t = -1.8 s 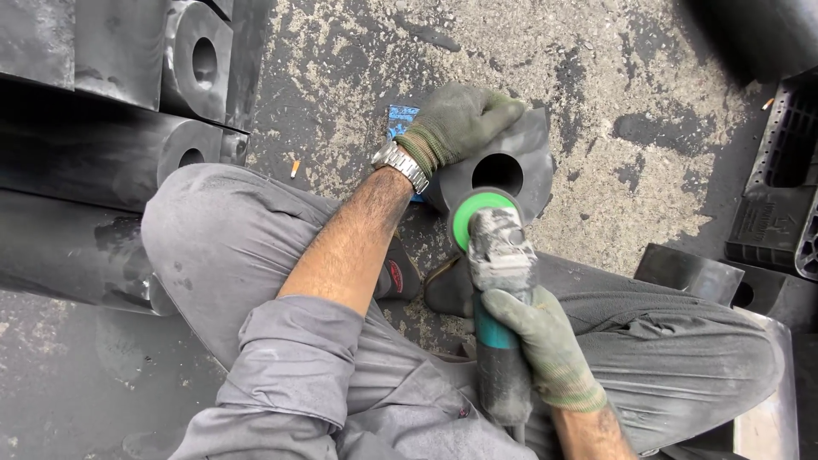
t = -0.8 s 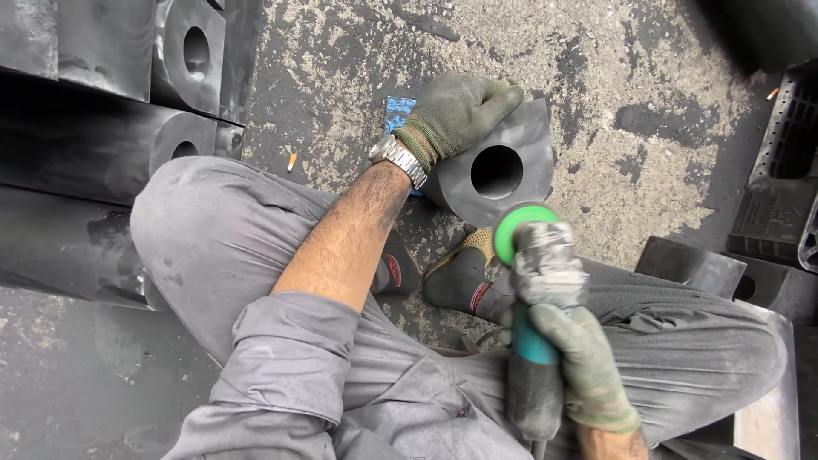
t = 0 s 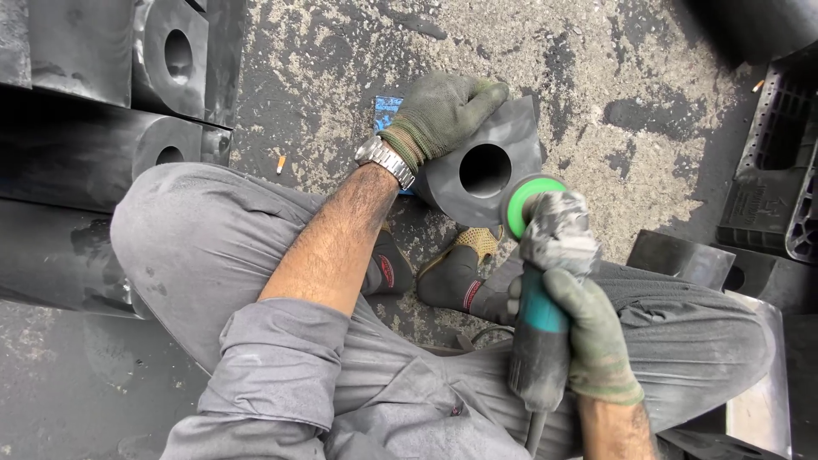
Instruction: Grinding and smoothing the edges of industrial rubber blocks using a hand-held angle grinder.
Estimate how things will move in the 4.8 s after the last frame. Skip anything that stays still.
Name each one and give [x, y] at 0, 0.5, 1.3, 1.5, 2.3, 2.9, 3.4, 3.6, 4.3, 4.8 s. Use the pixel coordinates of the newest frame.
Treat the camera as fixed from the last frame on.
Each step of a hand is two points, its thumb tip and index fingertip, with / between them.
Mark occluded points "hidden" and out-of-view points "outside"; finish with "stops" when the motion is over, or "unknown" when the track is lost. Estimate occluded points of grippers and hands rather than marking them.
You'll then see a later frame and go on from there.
teal angle grinder with green disc: [548, 284] [555, 270] [495, 303] [549, 291] [532, 323] [516, 325] [488, 296] [511, 310] [566, 308] [506, 330]
left hand: [502, 95]/[482, 115] [504, 91]/[482, 118] [499, 88]/[492, 106] [500, 87]/[494, 110] [501, 90]/[491, 115] [500, 85]/[495, 106] [494, 72]/[500, 97] [493, 72]/[497, 98] [481, 116]/[413, 84] [471, 148]/[473, 48]
right hand: [550, 279]/[522, 279] [557, 262]/[527, 259] [490, 300]/[475, 300] [547, 279]/[520, 277] [532, 313]/[506, 309] [510, 319]/[489, 315] [478, 289]/[465, 289] [504, 293]/[485, 288] [573, 298]/[544, 294] [501, 324]/[484, 319]

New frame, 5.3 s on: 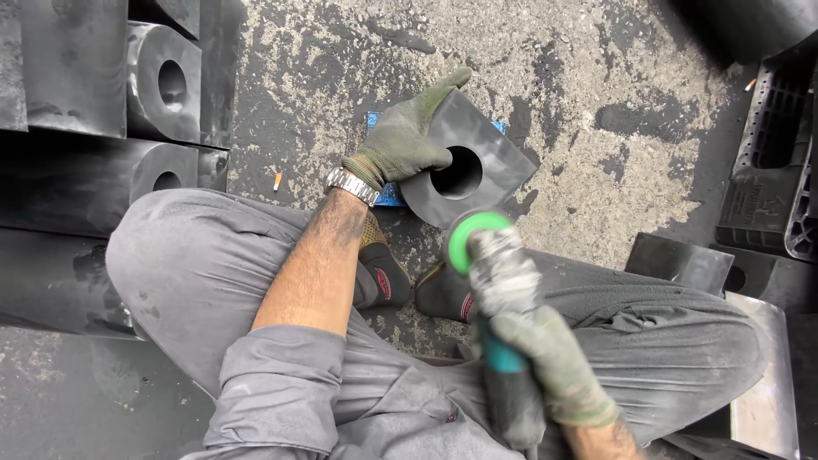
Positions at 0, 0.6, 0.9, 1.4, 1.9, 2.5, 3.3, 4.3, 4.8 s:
teal angle grinder with green disc: [505, 322] [492, 330] [524, 296] [518, 296] [522, 290] [480, 325] [531, 270] [634, 316] [637, 321]
black D-shaped rubber block with hole: [461, 164] [466, 167] [464, 170] [465, 169] [463, 170] [462, 170] [459, 167] [481, 162] [406, 128]
left hand: [448, 162]/[466, 70] [454, 165]/[486, 77] [462, 170]/[495, 82] [467, 174]/[495, 84] [467, 176]/[496, 87] [453, 164]/[497, 85] [459, 166]/[494, 80] [547, 226]/[504, 209] [356, 81]/[342, 111]
right hand: [501, 317]/[479, 313] [491, 325]/[474, 323] [524, 288]/[501, 287] [514, 289]/[493, 292] [518, 279]/[495, 280] [472, 318]/[458, 315] [525, 260]/[505, 256] [672, 312]/[622, 285] [672, 310]/[622, 289]

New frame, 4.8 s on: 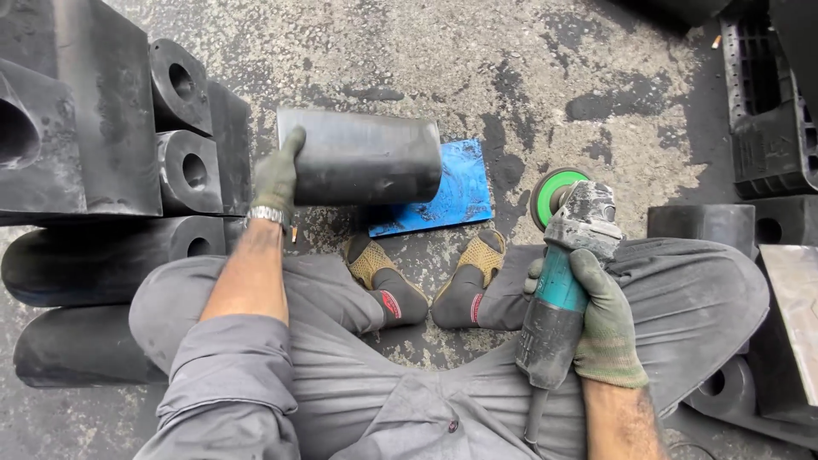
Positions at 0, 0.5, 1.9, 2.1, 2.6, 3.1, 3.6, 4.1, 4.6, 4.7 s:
teal angle grinder with green disc: [565, 273] [530, 277] [348, 213] [345, 213] [352, 213] [446, 202] [431, 197] [509, 191] [615, 205] [634, 213]
black D-shaped rubber block with hole: [362, 158] [415, 179] [429, 182] stops
left hand: [299, 131]/[302, 157] [357, 163]/[359, 179] [324, 215]/[349, 212] [321, 216]/[343, 214] [331, 212]/[362, 230] [433, 196]/[435, 230] [418, 196]/[424, 222] [501, 184]/[486, 215] [602, 279]/[560, 252] [612, 297]/[577, 269]
right hand: [586, 255]/[552, 249] [539, 260]/[512, 264] [314, 194]/[320, 196] [313, 195]/[320, 199] [322, 194]/[325, 199] [433, 178]/[429, 187] [417, 171]/[415, 178] [510, 160]/[499, 170] [658, 178]/[609, 174] [680, 199]/[623, 186]

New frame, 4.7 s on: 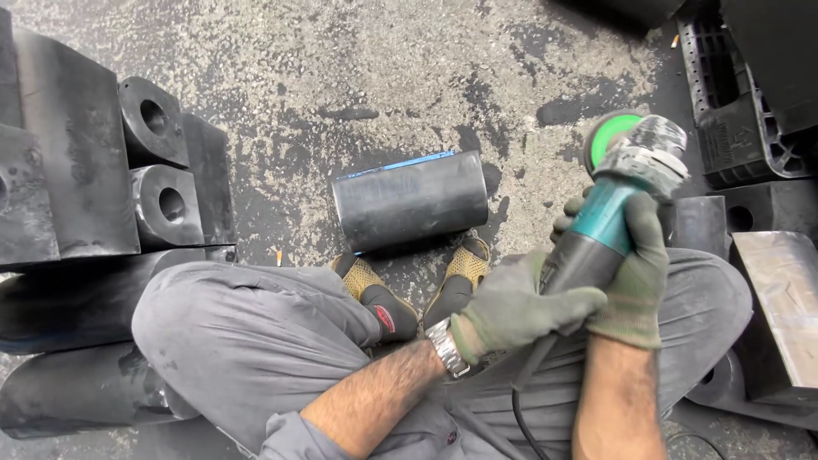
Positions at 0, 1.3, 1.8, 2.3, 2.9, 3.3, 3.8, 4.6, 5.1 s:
teal angle grinder with green disc: [607, 217] [586, 266] [608, 245] [562, 276] stops
black D-shaped rubber block with hole: [410, 201] [416, 202] [416, 196] [415, 195] [426, 176] [422, 96] outside [37, 416] outside
left hand: [596, 301]/[561, 276] [348, 210]/[352, 212] [362, 203]/[355, 210] [356, 199]/[348, 208] [351, 178]/[355, 193] [257, 146]/[266, 151] outside outside outside
right hand: [648, 200]/[594, 192] [573, 263]/[594, 274] [621, 258]/[641, 257] [707, 97]/[691, 87] [478, 143]/[484, 150] [504, 38]/[494, 36] [93, 372]/[104, 291] [106, 367]/[126, 357] [321, 192]/[323, 205]

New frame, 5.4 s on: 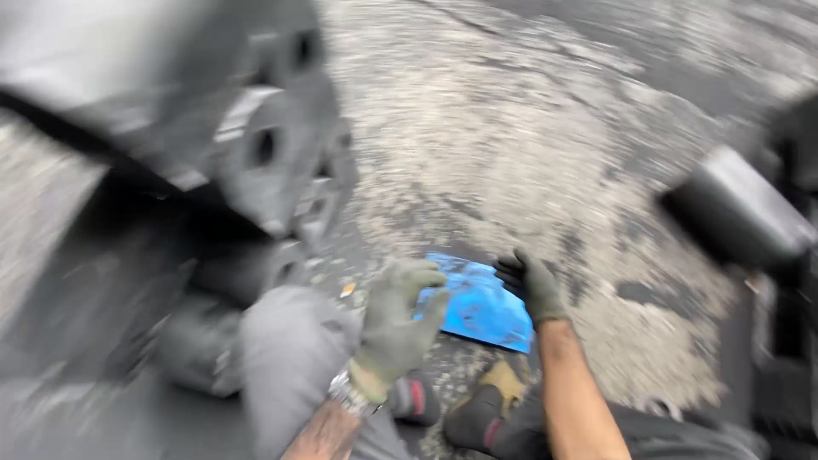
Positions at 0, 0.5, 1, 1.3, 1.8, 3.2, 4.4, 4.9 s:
black D-shaped rubber block with hole: [739, 211] [739, 211] [728, 79] [706, 131] [701, 138] [627, 271] [541, 284] [494, 269]
left hand: [447, 293]/[438, 275] [494, 319]/[484, 284] [502, 304]/[496, 271] [495, 308]/[491, 273] [513, 300]/[507, 270] [572, 262]/[566, 256] [485, 238]/[485, 249] [489, 255]/[455, 218]
right hand: [519, 250]/[502, 261] [609, 263]/[605, 275] [644, 174]/[684, 170] [669, 198]/[700, 171] [651, 211]/[667, 229] [671, 315]/[655, 331] [498, 272]/[532, 290] [572, 257]/[562, 253]

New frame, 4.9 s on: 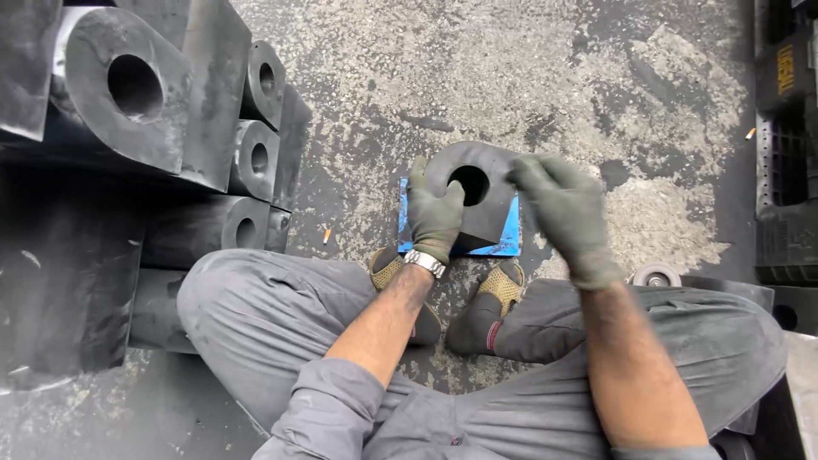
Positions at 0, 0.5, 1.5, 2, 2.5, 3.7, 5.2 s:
teal angle grinder with green disc: [654, 281] [654, 281] [684, 294] [809, 275] [664, 313] [485, 276] [464, 274]
black D-shaped rubber block with hole: [468, 194] [499, 196] [482, 204] [491, 199] stops
left hand: [460, 182]/[421, 155] [499, 174]/[503, 138] [505, 177]/[508, 146] [527, 190]/[520, 142] [613, 423]/[624, 389] [538, 374]/[516, 376] [527, 367]/[515, 374]

